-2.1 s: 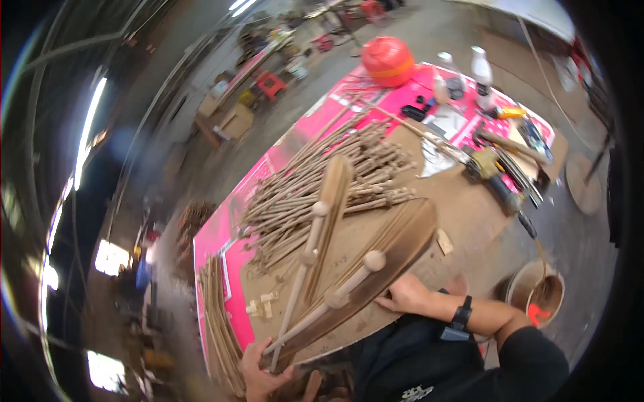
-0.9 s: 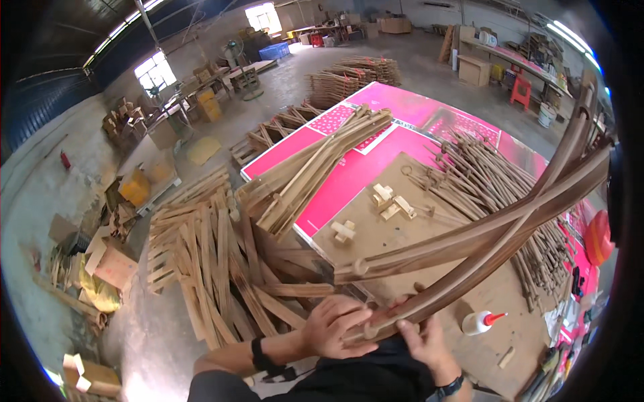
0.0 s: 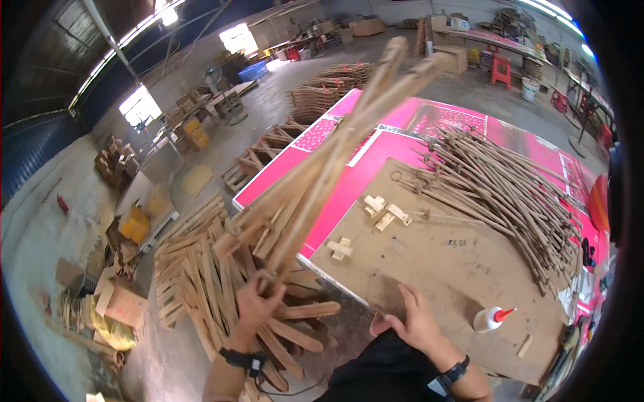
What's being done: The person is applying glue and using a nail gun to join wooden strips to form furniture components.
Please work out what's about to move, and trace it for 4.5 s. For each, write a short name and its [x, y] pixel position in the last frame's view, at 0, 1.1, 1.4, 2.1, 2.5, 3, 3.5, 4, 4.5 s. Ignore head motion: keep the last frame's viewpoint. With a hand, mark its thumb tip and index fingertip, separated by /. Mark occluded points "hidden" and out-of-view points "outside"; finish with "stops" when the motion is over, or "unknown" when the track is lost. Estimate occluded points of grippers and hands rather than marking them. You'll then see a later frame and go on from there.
pair of assembled wooden slats with rods: [327, 166] [307, 172] [289, 179] [329, 168] stops
curved wooden slat: hidden hidden hidden [226, 286] [228, 287] [229, 291] [164, 270] [245, 215] [294, 171]
curved wooden slat: hidden hidden hidden [209, 286] [214, 288] [216, 290] [169, 264] [273, 231] [290, 161]
left hand: [286, 289]/[271, 276] [262, 239]/[252, 231] [268, 240]/[254, 230] [237, 331]/[223, 329] [236, 335]/[219, 336] [228, 337]/[213, 342] [188, 305]/[191, 292] [255, 231]/[263, 190] [270, 134]/[305, 129]
right hand: [387, 321]/[401, 288] [412, 318]/[420, 301] [416, 319]/[423, 301] [430, 314]/[434, 298] [429, 313]/[434, 296] [430, 311]/[434, 295] [435, 324]/[438, 308] [481, 353]/[517, 344] [451, 334]/[473, 313]

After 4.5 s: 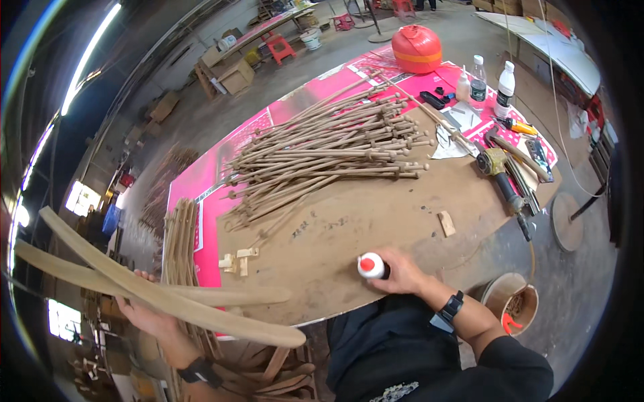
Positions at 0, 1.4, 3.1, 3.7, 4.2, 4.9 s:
curved wooden slat: [156, 294] [351, 252] [349, 245] [362, 241] stops
curved wooden slat: [151, 289] [375, 250] stops
white glue bottle with red nozzle: [371, 265] [375, 292] [382, 272] [397, 261] [403, 259] [403, 259]
left hand: [118, 290]/[131, 269] [353, 273]/[346, 261] [332, 267]/[327, 244] [289, 158]/[288, 148] [300, 141]/[295, 132] [300, 138]/[297, 131]
right hand: [372, 284]/[369, 256] [382, 306]/[379, 280] [386, 290]/[389, 264] [396, 283]/[401, 257] [399, 289]/[407, 261] [400, 292]/[406, 262]

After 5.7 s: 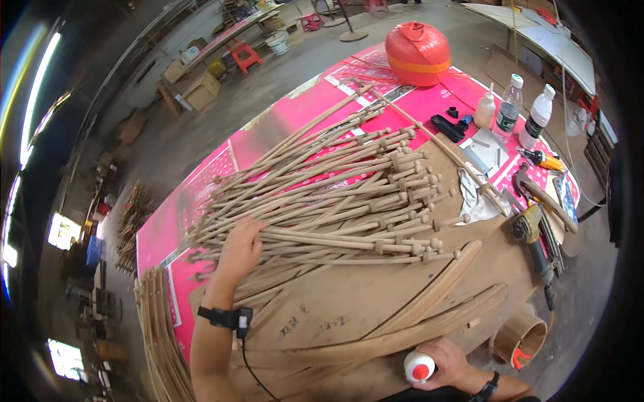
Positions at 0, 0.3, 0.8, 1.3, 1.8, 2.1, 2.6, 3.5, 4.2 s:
bunch of knobbed wooden rods: hidden hidden hidden [293, 148] [293, 148] [299, 142] [310, 139] [326, 154] [327, 168]
left hand: [256, 239]/[265, 225] [256, 238]/[263, 226] [260, 217]/[259, 207] [269, 212]/[262, 199] [270, 195]/[267, 191] [271, 173]/[262, 167] [292, 180]/[274, 152] [296, 192]/[279, 184] [293, 199]/[270, 197]
right hand: [408, 380]/[418, 352] [407, 374]/[419, 349] [408, 371]/[420, 347] [408, 371]/[420, 348] [413, 372]/[419, 348] [415, 375]/[427, 352] [415, 379]/[432, 351] [410, 377]/[425, 350] [405, 373]/[419, 348]

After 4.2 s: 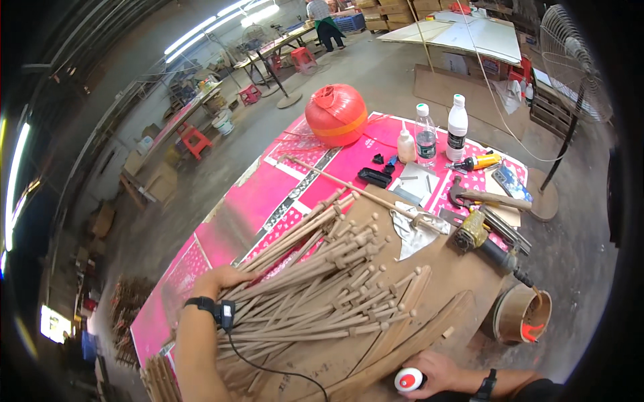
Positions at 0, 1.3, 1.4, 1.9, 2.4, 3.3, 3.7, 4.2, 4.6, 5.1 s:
thin wooden rod with knob: hidden hidden hidden [261, 268] [269, 266] [357, 375] [354, 379] [355, 380] stops
thin wooden rod with knob: hidden hidden hidden hidden hidden hidden [305, 339] [305, 339] [305, 339] [292, 321]
bunch of knobbed wooden rods: [282, 244] [261, 262] [262, 261] [256, 259] [256, 259] [256, 259] hidden hidden hidden hidden
left hand: [260, 277]/[242, 278] [244, 292]/[240, 277] [245, 295]/[239, 277] [231, 292]/[235, 273] [240, 291]/[240, 289] outside outside outside outside outside
right hand: [402, 394]/[406, 370] [403, 386]/[407, 365] [403, 386]/[408, 364] [404, 386]/[408, 365] [405, 386]/[410, 365] [405, 381]/[409, 362] [408, 393]/[403, 375] [408, 395]/[402, 377] [429, 385]/[413, 355] [365, 296]/[365, 295]

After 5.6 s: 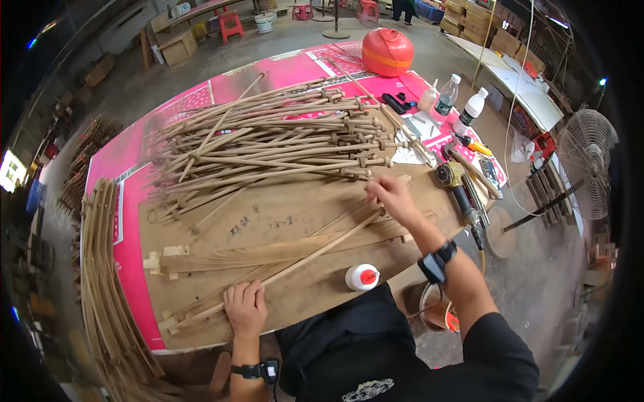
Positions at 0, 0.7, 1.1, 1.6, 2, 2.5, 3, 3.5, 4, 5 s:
thin wooden rod with knob: [292, 268] [298, 267] [297, 260] [297, 266] [293, 267] [292, 267] [298, 262] [305, 254] [285, 267] [287, 261]
thin wooden rod with knob: [292, 167] [299, 178] [299, 178] [299, 178] [276, 171] [276, 169] [283, 180] stops
left hand: [262, 290]/[258, 284] [267, 292]/[264, 285] [264, 284]/[261, 278] [257, 294]/[255, 288] [260, 292]/[258, 287] [259, 293]/[257, 288] [258, 291]/[255, 287] [272, 279]/[270, 273] [283, 275]/[280, 267] [278, 272]/[275, 266]
right hand: [367, 188]/[365, 195] [352, 295]/[352, 267] [348, 292]/[348, 263] [380, 249]/[376, 228] [339, 190]/[344, 188] [340, 179]/[345, 182] [376, 240]/[377, 237] [349, 296]/[347, 263] [359, 288]/[360, 258] [362, 288]/[364, 257]

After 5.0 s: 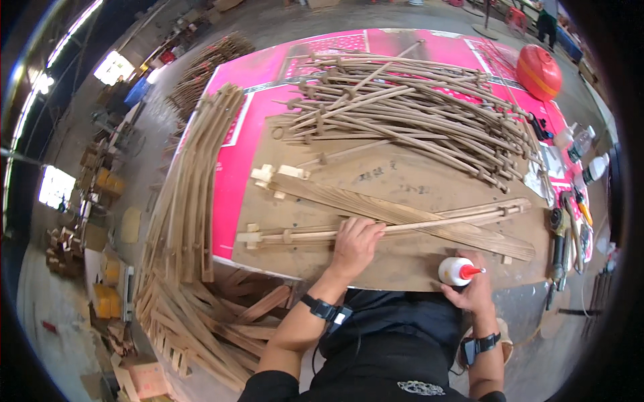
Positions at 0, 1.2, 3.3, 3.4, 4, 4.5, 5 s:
white glue bottle with red nozzle: [456, 271] [534, 258] [522, 236] [521, 236] [521, 233] [514, 253] [467, 249]
thin wooden rod with knob: [394, 228] [409, 221] [408, 222] [408, 222] [407, 222] [403, 224] [399, 225]
left hand: [381, 235]/[381, 227] [364, 231]/[366, 225] [363, 231]/[364, 224] [363, 231]/[364, 224] [363, 232]/[365, 225] stops
right hand: [443, 285]/[460, 256] [526, 271]/[546, 258] [514, 244]/[535, 230] [514, 244]/[535, 230] [515, 241]/[536, 226] [506, 264]/[529, 245] [459, 262]/[483, 238]

